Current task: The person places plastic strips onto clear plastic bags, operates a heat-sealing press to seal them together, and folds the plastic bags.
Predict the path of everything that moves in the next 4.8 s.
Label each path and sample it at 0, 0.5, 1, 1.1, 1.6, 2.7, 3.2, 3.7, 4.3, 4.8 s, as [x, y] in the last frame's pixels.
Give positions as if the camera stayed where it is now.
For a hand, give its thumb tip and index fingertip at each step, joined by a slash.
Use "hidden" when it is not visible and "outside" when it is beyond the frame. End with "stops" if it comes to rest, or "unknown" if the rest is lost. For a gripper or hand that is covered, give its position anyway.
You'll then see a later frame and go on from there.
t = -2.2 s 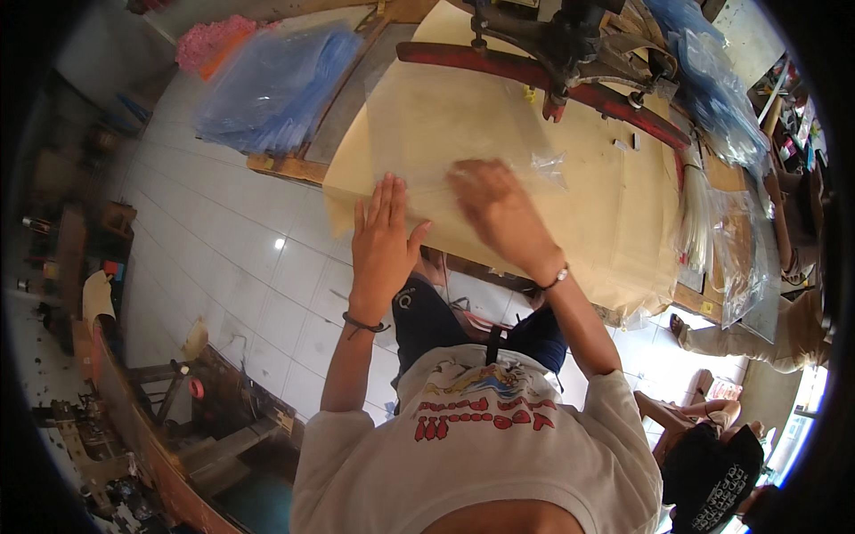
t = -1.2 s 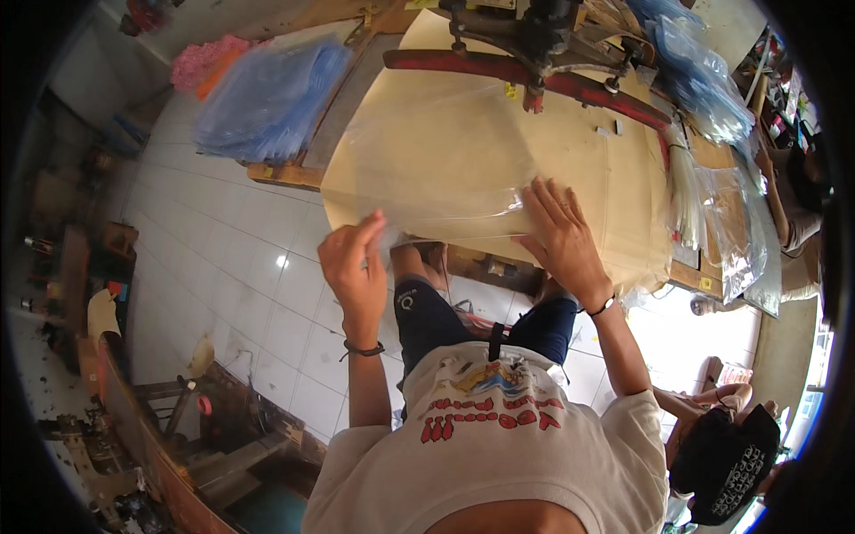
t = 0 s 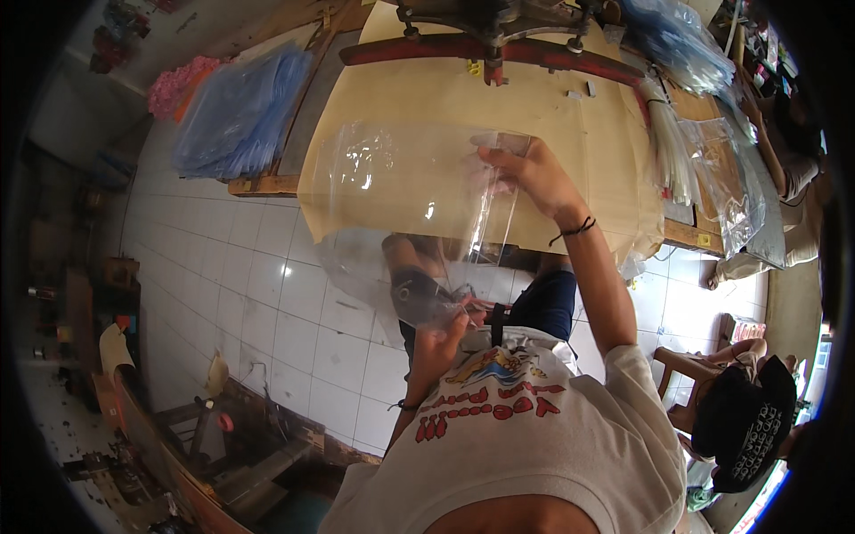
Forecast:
clear plastic bag: [414, 214] [414, 133] [476, 103] [477, 94] [475, 92] [507, 75] [512, 75] [513, 76] stops
left hand: [460, 314]/[469, 297] [370, 188]/[391, 181] [403, 107]/[412, 106] [400, 102]/[410, 100] [395, 115]/[404, 110] [434, 80]/[436, 65] [451, 84]/[450, 73] [444, 76]/[448, 65] [471, 88]/[463, 75] [474, 82]/[471, 82]
right hand: [485, 149]/[474, 144] [516, 105]/[505, 100] [563, 97]/[553, 91] [562, 100]/[550, 93] [562, 103]/[552, 97] [575, 99]/[571, 86] [573, 101]/[569, 83] [572, 93]/[572, 85] [567, 101]/[568, 79] [548, 109]/[558, 85]

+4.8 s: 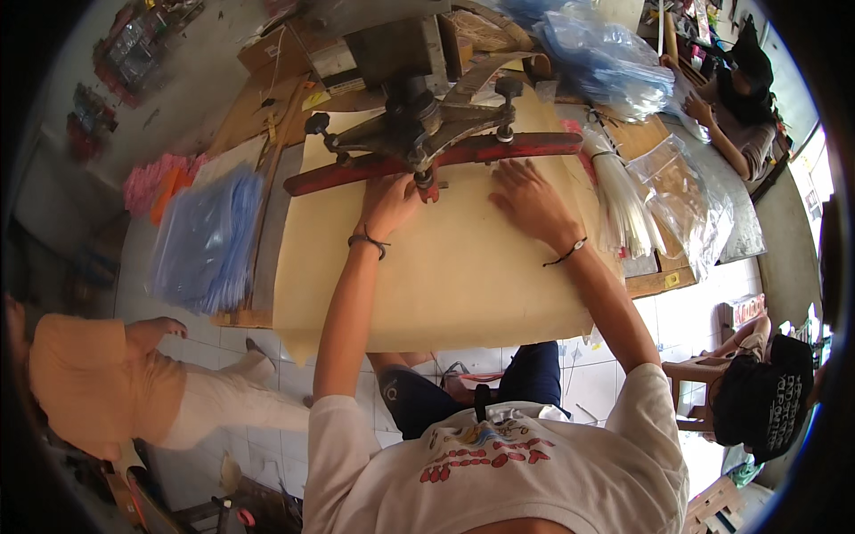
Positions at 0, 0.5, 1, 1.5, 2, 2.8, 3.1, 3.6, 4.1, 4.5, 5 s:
left hand: [416, 185]/[414, 185] [416, 181]/[408, 183] [410, 186]/[405, 187] [410, 189]/[410, 177] [444, 209]/[436, 181] [445, 211]/[436, 174] [425, 208]/[419, 181] [415, 202]/[400, 176] [421, 210]/[403, 181] stops
right hand: [492, 198]/[498, 167] [491, 198]/[498, 169] [489, 198]/[504, 168] [495, 197]/[507, 174] [491, 199]/[508, 173] [536, 195]/[513, 174] [520, 186]/[513, 175] [508, 188]/[513, 171] [510, 190]/[515, 169] [517, 182]/[515, 177] [522, 182]/[517, 176]

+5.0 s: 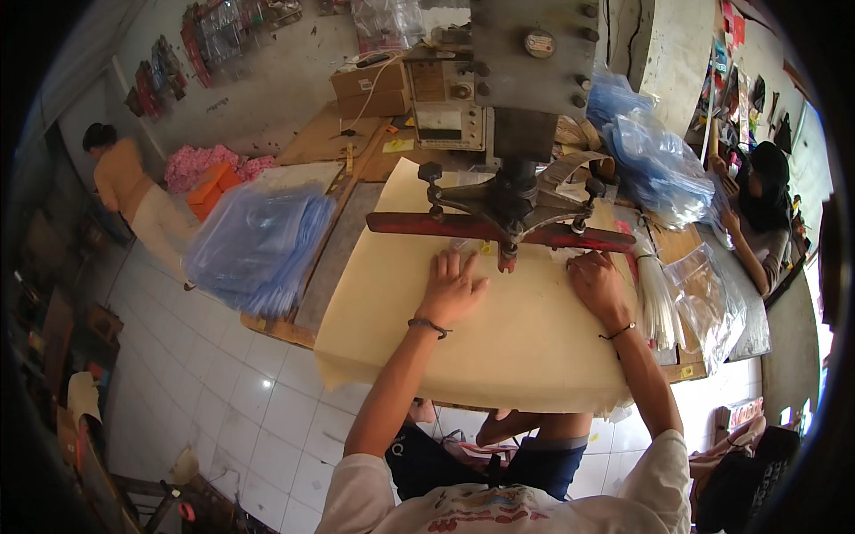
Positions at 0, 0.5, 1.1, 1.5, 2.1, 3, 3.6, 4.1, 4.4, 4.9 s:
right hand: [576, 270]/[573, 264] [580, 272]/[576, 266] [585, 280]/[580, 267] [584, 284]/[580, 266] [581, 288]/[580, 265] [567, 294]/[581, 264] stops

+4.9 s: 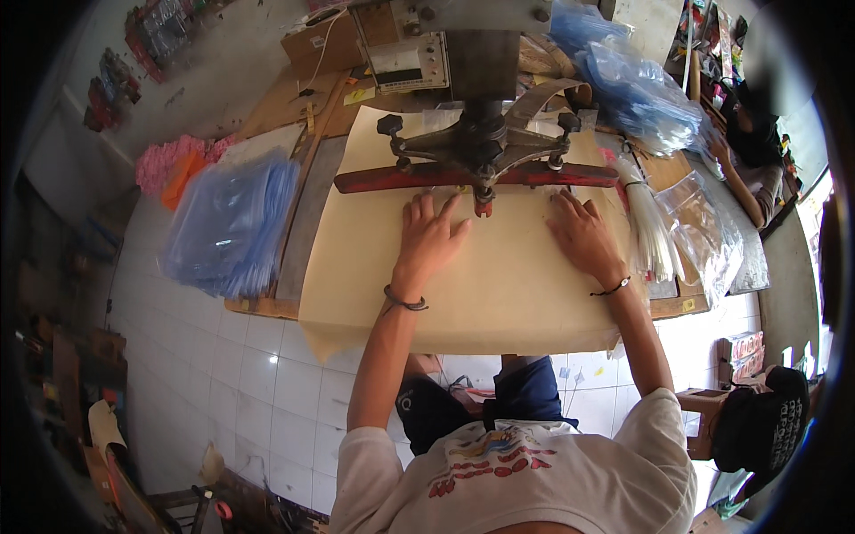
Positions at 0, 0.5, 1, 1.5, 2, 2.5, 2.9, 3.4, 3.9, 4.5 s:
left hand: [466, 224]/[454, 192] [465, 225]/[456, 192] [452, 266]/[441, 234] [435, 280]/[427, 254] [433, 285]/[432, 266] [436, 289]/[437, 276] [437, 281]/[436, 269] [439, 290]/[442, 283] [442, 277]/[440, 258] [439, 227]/[434, 197]
right hand: [554, 224]/[559, 197] [556, 225]/[559, 197] [585, 269]/[581, 255] [660, 255]/[665, 243] [662, 262]/[665, 260] [682, 261]/[680, 257] [679, 252]/[679, 250] [684, 261]/[684, 260] [675, 251]/[677, 244] [552, 225]/[568, 195]

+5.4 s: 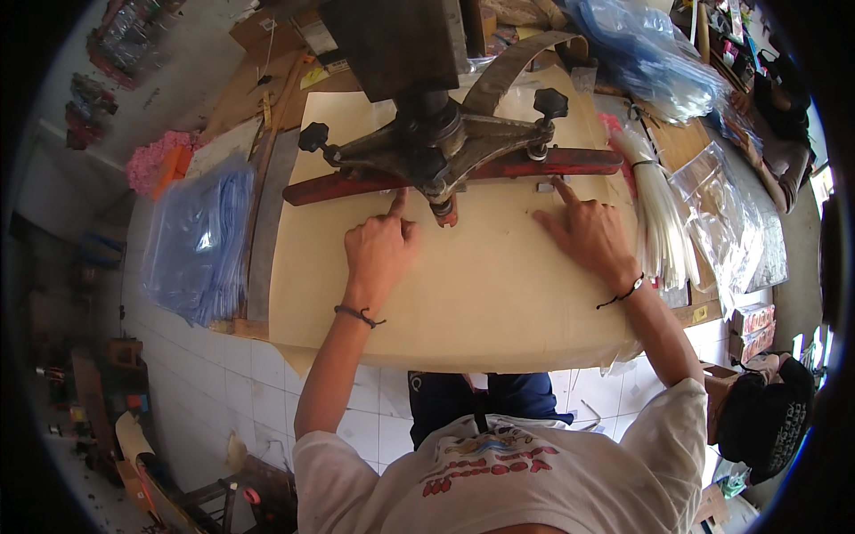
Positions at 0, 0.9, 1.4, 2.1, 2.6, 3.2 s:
thin translucent plastic strip: hidden hidden [664, 215] [551, 386] [535, 304] [536, 297]
left hand: [406, 222]/[398, 192] [422, 285]/[416, 251] [412, 287]/[407, 261] [527, 404]/[543, 375] [420, 353]/[432, 356] [431, 357]/[444, 363]
right hand: [539, 215]/[557, 176] [658, 234]/[663, 218] [671, 230]/[675, 228] [563, 386]/[553, 380] [566, 289]/[559, 284] [563, 285]/[558, 280]

